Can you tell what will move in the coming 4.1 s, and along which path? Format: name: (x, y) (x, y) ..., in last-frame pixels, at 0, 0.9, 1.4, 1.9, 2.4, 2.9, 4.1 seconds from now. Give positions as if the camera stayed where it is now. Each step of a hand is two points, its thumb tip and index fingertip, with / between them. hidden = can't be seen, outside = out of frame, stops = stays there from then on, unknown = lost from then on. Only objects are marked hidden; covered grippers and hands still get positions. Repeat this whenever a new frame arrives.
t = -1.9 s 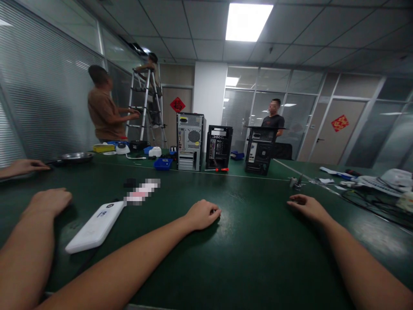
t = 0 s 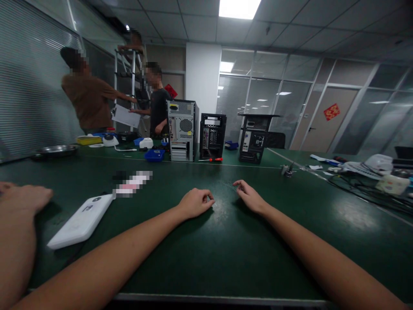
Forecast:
small dark metal binder clip: (247, 193) (276, 190) (290, 189) stops
right hand: (237, 190)/(234, 186) (254, 179)/(253, 183) (291, 180)/(287, 184) (295, 184)/(292, 180) (293, 184)/(291, 182) (291, 186)/(287, 184) (288, 185)/(289, 185)

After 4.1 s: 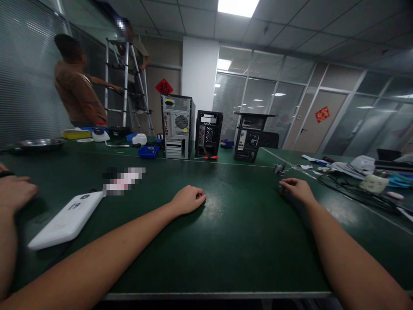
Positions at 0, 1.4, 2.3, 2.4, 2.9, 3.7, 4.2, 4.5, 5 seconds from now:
small dark metal binder clip: (283, 189) hidden (221, 201) (220, 201) (215, 202) (259, 192) (279, 188) stops
left hand: (207, 196)/(204, 201) (207, 197)/(204, 201) (211, 200)/(210, 201) (209, 199)/(209, 197) (215, 202)/(209, 206) (209, 196)/(207, 198) stops
right hand: (281, 184)/(282, 183) (275, 181)/(273, 182) (220, 201)/(210, 188) (224, 193)/(216, 183) (211, 204)/(212, 202) (271, 181)/(270, 185) (276, 184)/(276, 183) (281, 182)/(282, 181) (284, 187)/(283, 185)

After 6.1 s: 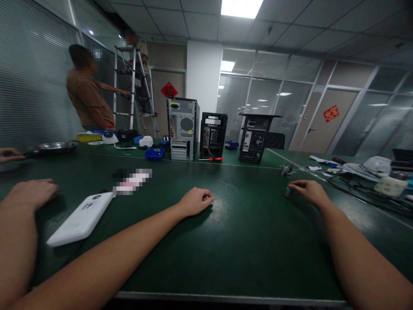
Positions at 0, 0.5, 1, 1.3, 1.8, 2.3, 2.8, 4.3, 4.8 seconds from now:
small dark metal binder clip: (288, 192) (289, 194) (286, 194) (285, 190) (260, 195) (225, 201) (224, 200) hidden (288, 188)
right hand: (290, 187)/(290, 186) (287, 188)/(292, 191) (286, 190)/(284, 187) (282, 194)/(279, 186) (253, 188)/(246, 179) (224, 209)/(216, 198) (227, 205)/(215, 191) (276, 181)/(274, 185) (288, 182)/(285, 185)

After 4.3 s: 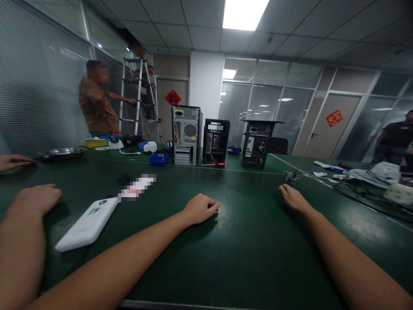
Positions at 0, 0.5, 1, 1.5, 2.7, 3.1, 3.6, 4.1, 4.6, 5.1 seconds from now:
small dark metal binder clip: hidden (293, 194) (299, 200) (299, 200) (299, 200) (297, 197) (296, 197) (297, 197) stops
right hand: (280, 187)/(278, 192) (293, 188)/(290, 191) (302, 193)/(300, 192) (303, 193)/(303, 192) (300, 193)/(303, 194) (298, 193)/(300, 193) (297, 192)/(298, 192) (298, 194)/(298, 194) (297, 195)/(298, 196) (301, 193)/(300, 194)

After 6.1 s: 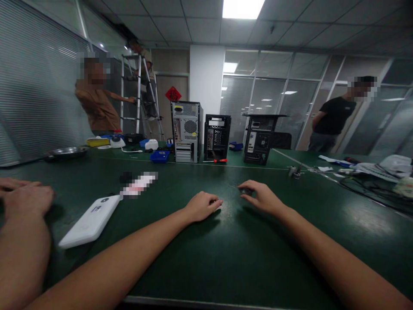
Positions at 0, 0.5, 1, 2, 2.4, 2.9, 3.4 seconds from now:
small dark metal binder clip: (247, 192) (228, 206) (234, 193) hidden hidden (293, 192) (293, 191)
right hand: (243, 196)/(238, 189) (227, 212)/(221, 203) (236, 197)/(228, 188) (239, 195)/(237, 196) (282, 185)/(280, 187) (297, 178)/(294, 181) (296, 187)/(294, 185)

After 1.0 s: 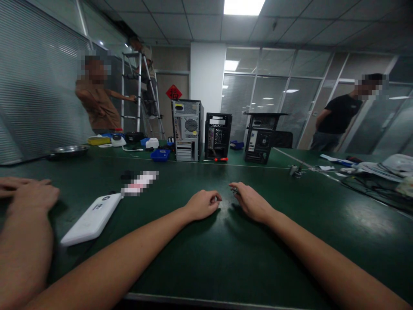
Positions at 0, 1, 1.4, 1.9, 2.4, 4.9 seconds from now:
small dark metal binder clip: (235, 192) hidden hidden (294, 191) (294, 190) hidden
right hand: (237, 196)/(228, 187) (240, 194)/(237, 195) (283, 184)/(280, 187) (298, 177)/(294, 180) (297, 186)/(295, 184) unknown

